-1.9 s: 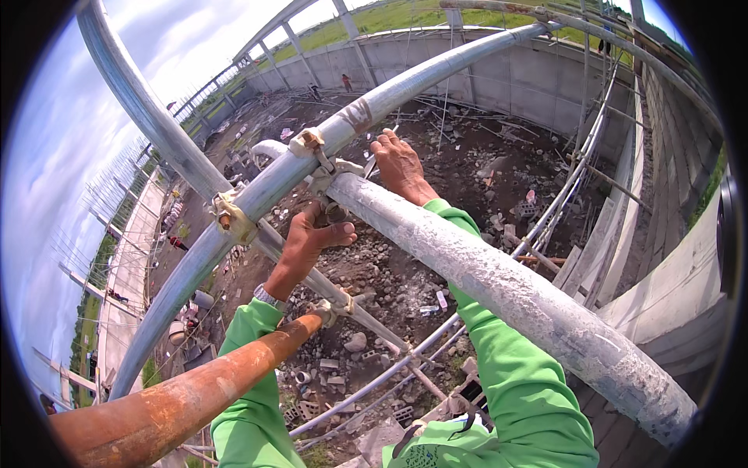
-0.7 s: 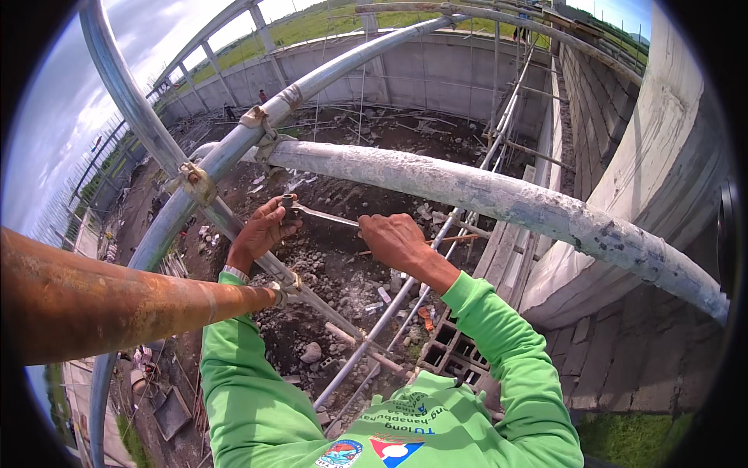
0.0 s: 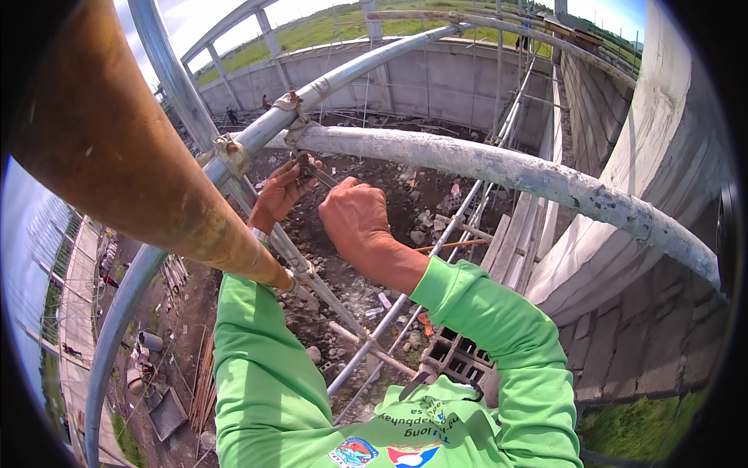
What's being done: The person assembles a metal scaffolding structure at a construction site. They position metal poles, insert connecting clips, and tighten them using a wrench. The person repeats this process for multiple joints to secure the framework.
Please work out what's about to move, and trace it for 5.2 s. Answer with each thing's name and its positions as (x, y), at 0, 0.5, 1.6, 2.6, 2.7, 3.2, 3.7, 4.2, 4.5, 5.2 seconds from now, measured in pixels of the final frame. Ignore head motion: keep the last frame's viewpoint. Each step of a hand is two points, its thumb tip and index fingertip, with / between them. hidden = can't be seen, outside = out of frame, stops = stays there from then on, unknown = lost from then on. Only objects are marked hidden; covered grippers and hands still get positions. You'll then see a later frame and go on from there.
metal ratchet socket wrench: (326, 179) (327, 185) (323, 186) (287, 166) (291, 175) (277, 176) (303, 190) (344, 192) (329, 190) (301, 184)
left hand: (296, 165)/(309, 156) (297, 173)/(310, 161) (293, 167)/(304, 156) (315, 172)/(299, 170) (316, 171)/(295, 171) (305, 177)/(291, 180) (298, 202)/(293, 196) (288, 179)/(305, 174) (292, 171)/(309, 166) (292, 165)/(310, 160)
right hand: (347, 214)/(353, 201) (354, 218)/(360, 208) (345, 219)/(348, 195) (295, 151)/(293, 141) (270, 161)/(272, 151) (265, 170)/(264, 162) (307, 177)/(310, 169) (383, 211)/(384, 207) (351, 220)/(356, 208) (321, 221)/(319, 188)

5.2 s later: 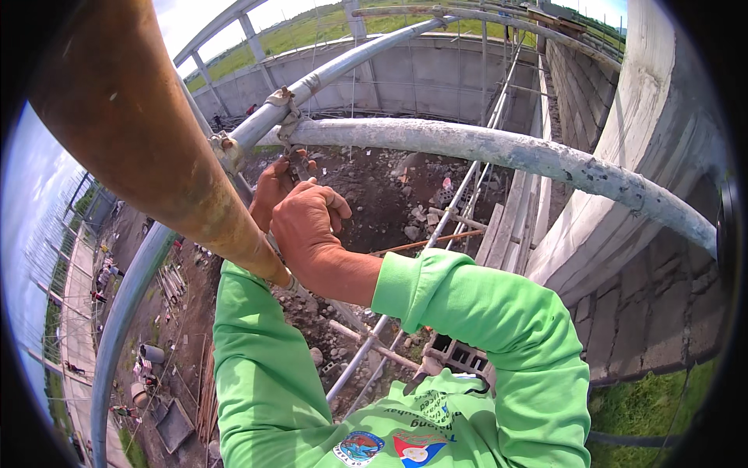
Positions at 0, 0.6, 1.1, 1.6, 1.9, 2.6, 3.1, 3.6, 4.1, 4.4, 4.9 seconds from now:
metal ratchet socket wrench: (296, 179) (329, 172) (326, 157) (315, 140) (287, 174) (312, 188) (339, 186) (314, 177) (304, 176) (319, 177) (317, 182)
left hand: (285, 161)/(303, 156) (283, 161)/(296, 153) (293, 169)/(297, 156) (306, 171)/(295, 163) (311, 168)/(290, 163) (305, 202)/(298, 190) (303, 182)/(308, 164) (294, 170)/(305, 152) (290, 170)/(302, 152) (290, 167)/(299, 149) (284, 172)/(295, 153)
right hand: (318, 213)/(314, 180) (363, 191)/(369, 176) (385, 149)/(385, 138) (320, 130)/(319, 129) (270, 155)/(264, 147) (321, 182)/(315, 172) (371, 204)/(369, 197) (336, 213)/(342, 199) (326, 206)/(321, 180) (346, 205)/(352, 194) (343, 211)/(346, 192)

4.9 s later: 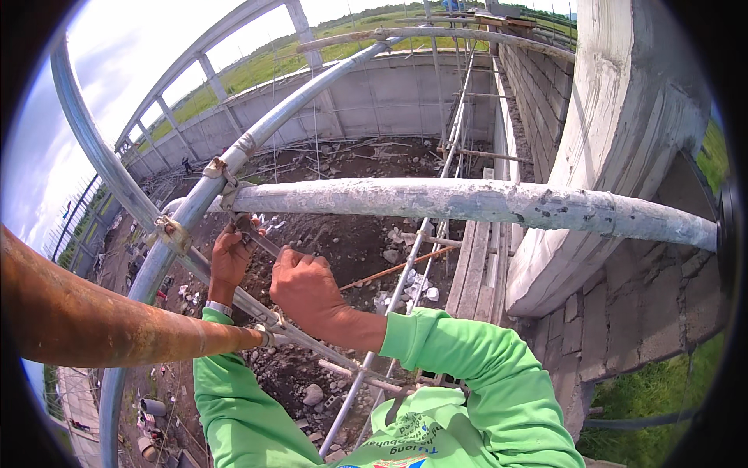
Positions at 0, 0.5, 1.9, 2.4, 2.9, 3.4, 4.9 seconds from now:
metal ratchet socket wrench: (268, 246) (259, 222) (266, 207) (288, 245) (266, 235) (256, 243) (282, 212)
left hand: (237, 236)/(245, 216) (242, 238)/(241, 224) (260, 250)/(254, 244) (253, 253)/(251, 238) (247, 229)/(254, 212) (243, 229)/(249, 214) (254, 220)/(257, 205)
right hand: (295, 275)/(294, 255) (316, 215)/(310, 205) (271, 200)/(270, 201) (318, 253)/(323, 242) (289, 267)/(293, 255) (274, 272)/(282, 262) (346, 211)/(342, 198)

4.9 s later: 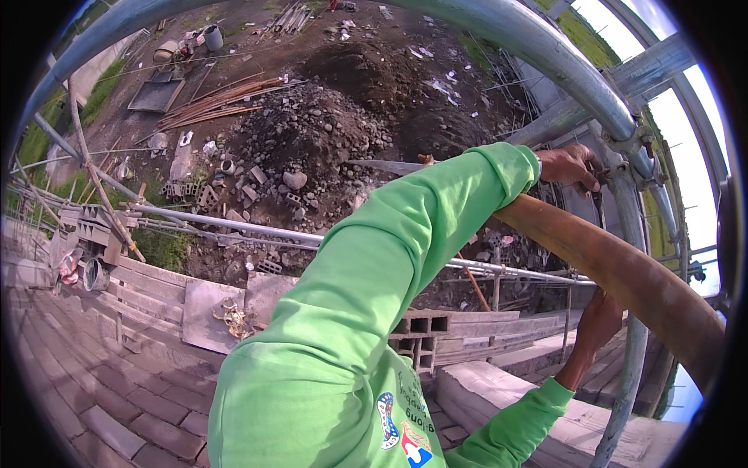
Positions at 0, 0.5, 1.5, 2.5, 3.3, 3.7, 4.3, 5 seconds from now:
metal ratchet socket wrench: (601, 216) (598, 202) (598, 195) (585, 176) (573, 163) (597, 187) (595, 180) (588, 184)
left hand: (597, 189)/(600, 181) (593, 195)/(592, 188) (580, 165)/(574, 143) (577, 183)/(566, 162) (587, 196)/(573, 177) (589, 196)/(577, 178) (589, 197)/(580, 177) (595, 209)/(591, 194)
right hand: (604, 286)/(611, 279) (604, 269)/(609, 266) (605, 225)/(608, 222) (598, 140)/(600, 141) (591, 157)/(592, 161) (598, 168)/(597, 175) (589, 170)/(588, 168) (593, 213)/(597, 203)

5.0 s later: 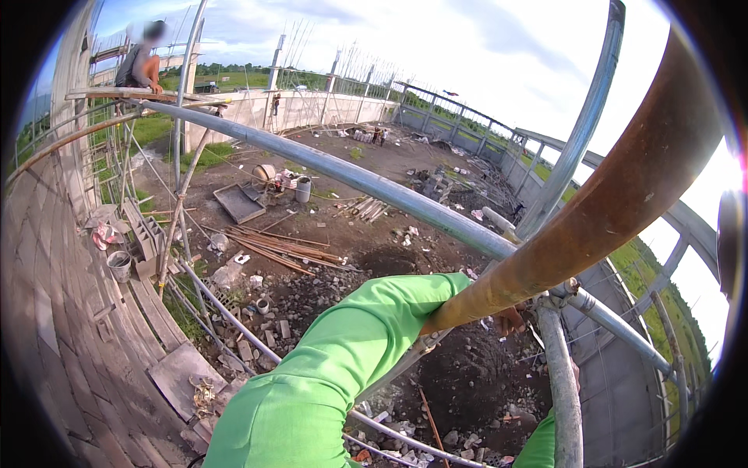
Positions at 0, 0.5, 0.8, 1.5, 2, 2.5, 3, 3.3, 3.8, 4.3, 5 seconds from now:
metal ratchet socket wrench: (536, 336) (534, 339) (530, 357) (544, 347) (549, 347) (525, 330) (549, 358) (547, 342) (528, 330) (523, 331) (532, 330)
left hand: (528, 341)/(530, 335) (521, 325)/(528, 324) (517, 319)/(525, 320) (515, 325)/(523, 310) (516, 320)/(523, 313) (515, 317)/(526, 312) (515, 325)/(523, 316) (517, 325)/(519, 316) (516, 315)/(527, 313) (519, 323)/(523, 314) (519, 322)/(524, 314)
right hand: (552, 369)/(557, 359) (554, 385)/(564, 380) (533, 383)/(542, 386) (559, 346)/(558, 355) (559, 355)/(559, 358) (555, 369)/(557, 376) (561, 356)/(562, 362) (555, 339)/(556, 343) (542, 385)/(547, 388) (556, 364)/(555, 374) (560, 359)/(565, 366)

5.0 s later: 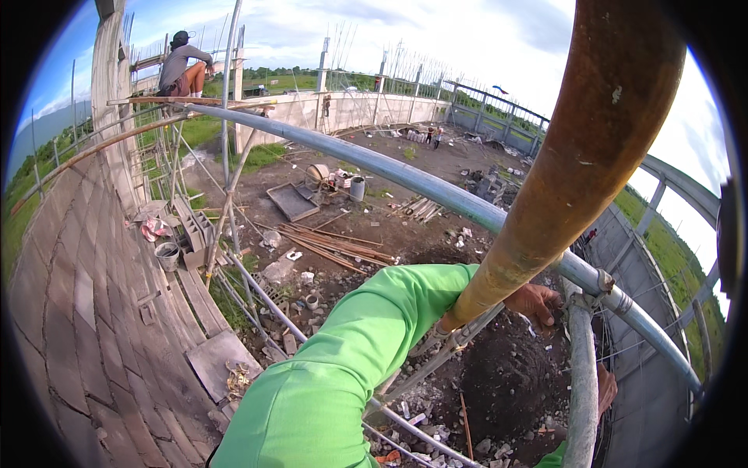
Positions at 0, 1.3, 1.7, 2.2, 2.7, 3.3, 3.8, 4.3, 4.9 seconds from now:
metal ratchet socket wrench: (566, 333) (583, 361) (558, 322) (572, 344) (555, 337) (571, 357) (557, 331) stops
right hand: (592, 369)/(597, 376) (581, 372)/(586, 376) (581, 371)/(582, 380) (581, 345)/(582, 350) (561, 379)/(568, 382) (584, 355)/(581, 363) (567, 379)/(570, 383) (566, 383)/(573, 387) (581, 375)/(579, 383)

